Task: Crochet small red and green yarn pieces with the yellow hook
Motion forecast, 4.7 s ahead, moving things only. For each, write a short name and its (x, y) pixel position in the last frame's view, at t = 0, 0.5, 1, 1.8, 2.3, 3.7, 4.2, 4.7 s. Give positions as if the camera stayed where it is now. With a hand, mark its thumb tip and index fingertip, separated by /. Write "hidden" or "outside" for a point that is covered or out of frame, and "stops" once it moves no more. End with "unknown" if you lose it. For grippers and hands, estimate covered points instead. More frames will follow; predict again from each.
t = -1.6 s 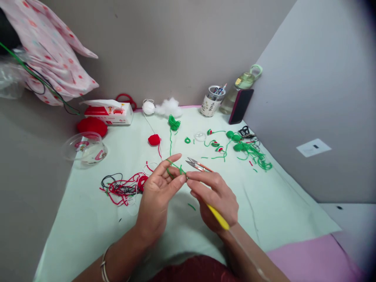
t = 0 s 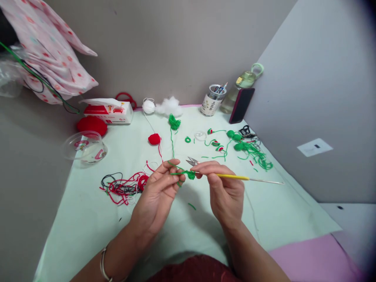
yellow crochet hook: (236, 178) (236, 180) (221, 205) (231, 173) (232, 186) (236, 165) (238, 166) (240, 170)
left hand: (182, 174)/(178, 161) (175, 164)/(177, 161) (195, 175)/(192, 162) (192, 174)/(191, 160) stops
right hand: (208, 172)/(198, 174) (207, 174)/(196, 175) (195, 180)/(189, 175) (207, 169)/(198, 169) (203, 176)/(195, 171) (219, 166)/(207, 169) (219, 167)/(206, 170) (217, 170)/(204, 172)

